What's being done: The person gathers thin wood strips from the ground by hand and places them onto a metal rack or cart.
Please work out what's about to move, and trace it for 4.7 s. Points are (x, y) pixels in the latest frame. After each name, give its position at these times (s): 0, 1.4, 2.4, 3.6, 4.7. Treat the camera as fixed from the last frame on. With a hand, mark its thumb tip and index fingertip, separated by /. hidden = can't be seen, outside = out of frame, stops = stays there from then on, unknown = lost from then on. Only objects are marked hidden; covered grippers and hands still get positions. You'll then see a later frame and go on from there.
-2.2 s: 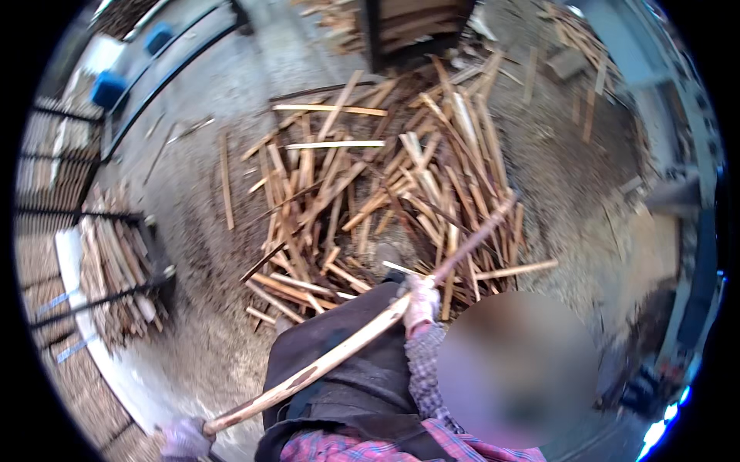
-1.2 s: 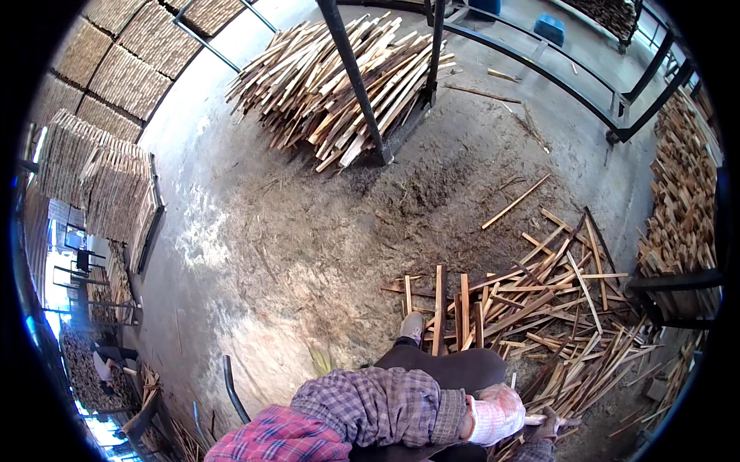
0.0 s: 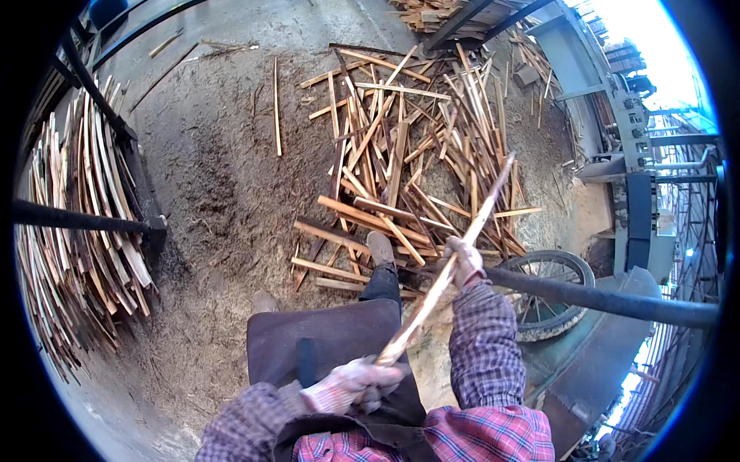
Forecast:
long wooden-handled rake: (451, 268) (431, 243) (308, 219) (224, 245) (224, 245)
handful of wood strips: hidden hidden hidden (329, 270) (314, 259)
left hand: (396, 374)/(399, 373) (284, 409)/(258, 391) (251, 461)/outside (233, 420)/(227, 422) (293, 222)/(292, 208)
right hand: (450, 236)/(449, 242) (396, 256)/(392, 261) (246, 338)/(252, 334) (338, 426)/(346, 429) (340, 297)/(357, 277)

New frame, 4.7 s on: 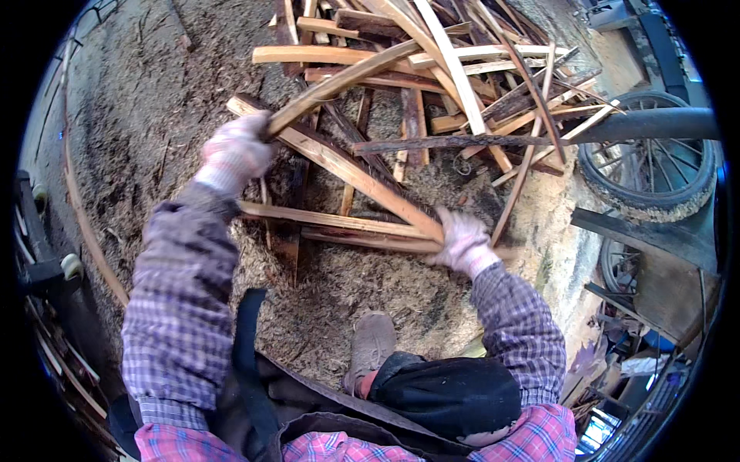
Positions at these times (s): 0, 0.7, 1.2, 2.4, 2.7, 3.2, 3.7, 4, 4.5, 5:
large bundle of wood strips: (335, 83) (244, 125) (259, 108) (191, 198) (198, 219) (182, 221) (190, 195) (191, 188) (184, 185) (192, 183)
handful of wood strips: (347, 202) (372, 243) (382, 222) (201, 168) hidden hidden hidden hidden hidden hidden
thin reddish wood strip: (526, 156) (526, 156) (526, 156) (526, 156) (526, 156) (487, 218) (570, 93) (512, 48) (512, 48) hidden
handful of pale wood strips: hidden hidden hidden hidden hidden (434, 48) (434, 48) outside (487, 141) (544, 90)
left hand: (274, 149)/(264, 124) (254, 240)/(236, 232) (275, 234)/(241, 202) (220, 224)/(232, 217) (210, 233)/(222, 228) (186, 248)/(178, 241) (195, 239)/(202, 239) (200, 244)/(203, 240) (193, 234)/(198, 230) (199, 232)/(208, 232)
right hand: (432, 264)/(446, 213) (444, 326)/(469, 275) (428, 337)/(448, 303) (234, 254)/(251, 191) (358, 218)/(384, 177) (457, 279)/(470, 277) (530, 75)/(552, 77) (428, 67)/(465, 46) (473, 230)/(497, 213) (517, 139)/(546, 134)

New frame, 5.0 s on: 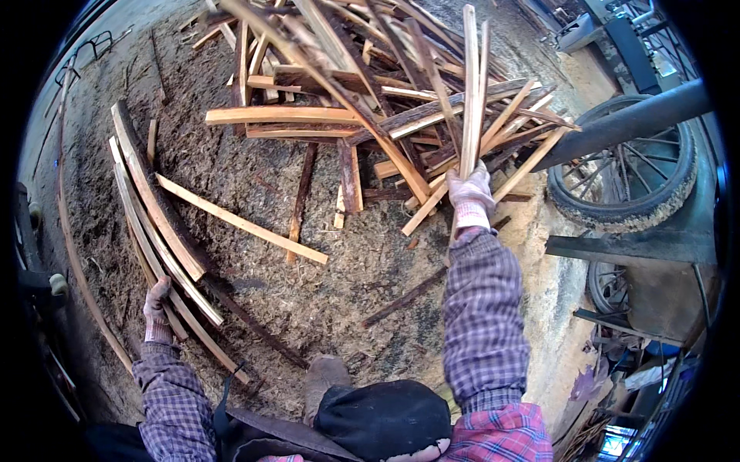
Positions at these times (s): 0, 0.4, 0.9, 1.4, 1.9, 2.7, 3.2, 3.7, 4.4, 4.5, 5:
large bundle of wood strips: (156, 231) (151, 241) (150, 247) (163, 237) (156, 226) (164, 244) (162, 246) (166, 242) (184, 242) (189, 245) (203, 263)
handful of pale wood strips: (472, 115) (451, 185) (159, 228) hidden hidden hidden hidden hidden hidden hidden hidden
narrow dark bark strip: (157, 64) (157, 64) (157, 64) (157, 64) (161, 79) (214, 193) (214, 193) (214, 193) hidden hidden hidden
wide bark-covered wood strips: hidden hidden hidden hidden hidden (232, 55) (230, 94) (225, 98) (198, 231) (193, 238) hidden
left hand: (162, 276)/(170, 277) (157, 280)/(163, 276) (175, 275)/(164, 264) (179, 278)/(177, 273) (171, 276)/(173, 271) (180, 290)/(172, 283) (179, 291)/(172, 284) (180, 278)/(172, 271) (194, 262)/(190, 254) (201, 264)/(188, 258) (194, 267)/(204, 264)
right hand: (456, 173)/(489, 162) (405, 256)/(427, 243) (187, 315)/(188, 251) (152, 125)/(159, 87) (160, 116)/(166, 99) (228, 83)/(272, 49) (235, 123)/(263, 91) (226, 131)/(256, 100) (253, 295)/(272, 233) (250, 309)/(269, 245) (390, 187)/(409, 127)

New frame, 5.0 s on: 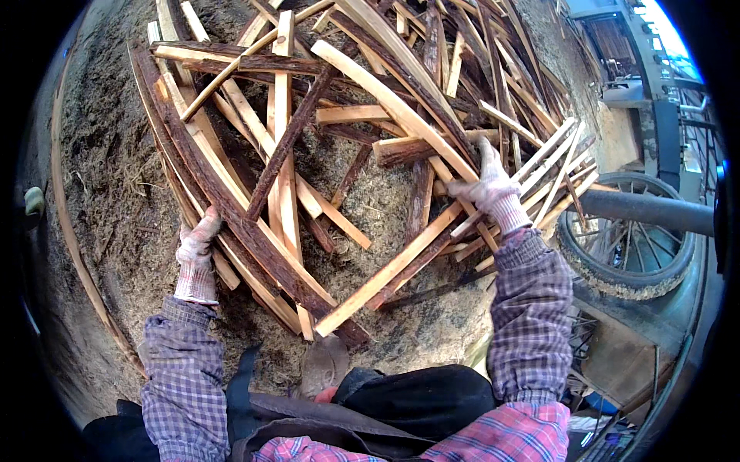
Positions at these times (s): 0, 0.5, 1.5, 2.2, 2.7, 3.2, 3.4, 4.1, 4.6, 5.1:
large bundle of wood strips: (214, 202) (205, 188) (204, 164) (205, 186) (202, 189) (215, 188) (206, 186) (213, 178) (213, 181) (209, 182)
handful of tan wood strips: (399, 110) (377, 124) (525, 233) (502, 225) (423, 220) (436, 238) (431, 254) (471, 286) (473, 289) (596, 328)
left hand: (204, 206)/(214, 203) (202, 198)/(206, 188) (198, 190)/(208, 180) (194, 192)/(203, 187) (195, 206)/(194, 192) (207, 195)/(210, 188) (201, 198)/(204, 192) (207, 197)/(212, 188) stops
right hand: (450, 187)/(484, 137) (402, 207)/(426, 187) (492, 258)/(489, 247) (467, 255)/(490, 255) (388, 286)/(413, 264) (399, 302)/(389, 288) (413, 321)/(377, 291) (430, 366)/(462, 350) (441, 353)/(472, 335) (506, 349)/(519, 335)

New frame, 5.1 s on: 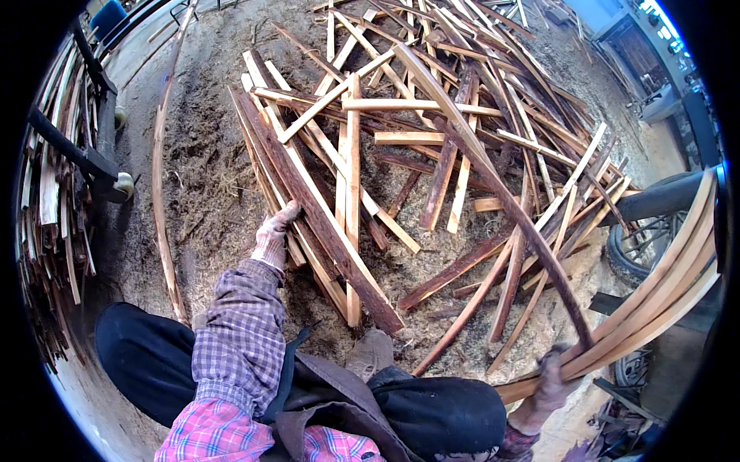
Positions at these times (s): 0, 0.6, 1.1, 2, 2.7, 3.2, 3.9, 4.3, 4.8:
large bundle of wood strips: (298, 194) (301, 200) (285, 185) (298, 214) (305, 205) (306, 196) (299, 206) (310, 195) (298, 206)
handful of tan wood strips: (642, 312) (576, 299) (288, 183) hidden hidden hidden hidden hidden hidden
handful of long wood strips: hidden hidden hidden (505, 156) (515, 87) (475, 133) (490, 206) (452, 196) (476, 153)
left hand: (294, 203)/(300, 203) (289, 204)/(295, 202) (276, 196)/(298, 207) (274, 202)/(284, 203) (288, 202)/(300, 203) (300, 204)/(303, 206) (281, 198)/(291, 200) (296, 194)/(304, 197) (283, 199)/(296, 204)
right hand: (554, 355)/(569, 343) (495, 375)/(521, 369) (316, 256)/(349, 196) (490, 224)/(496, 214) (488, 70)/(522, 73) (455, 146)/(468, 143) (482, 224)/(470, 225) (423, 251)/(449, 226) (444, 246)/(490, 197)

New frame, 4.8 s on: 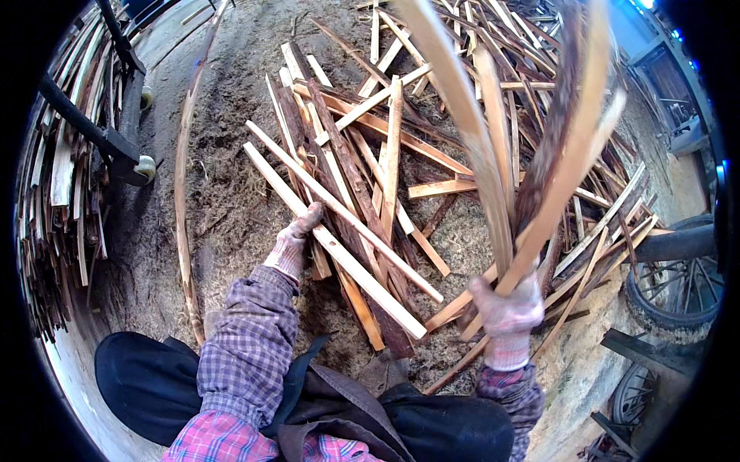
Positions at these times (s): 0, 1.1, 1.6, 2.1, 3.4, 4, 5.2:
handful of brown wood strips: hidden (515, 302) (518, 311) (514, 275) (614, 386) (561, 290) (414, 168)
right hand: (480, 278)/(533, 233) (490, 297)/(543, 304) (482, 355)/(489, 347) (491, 290)/(493, 289) (548, 415)/(567, 393) (522, 347)/(559, 340) (424, 212)/(429, 207)

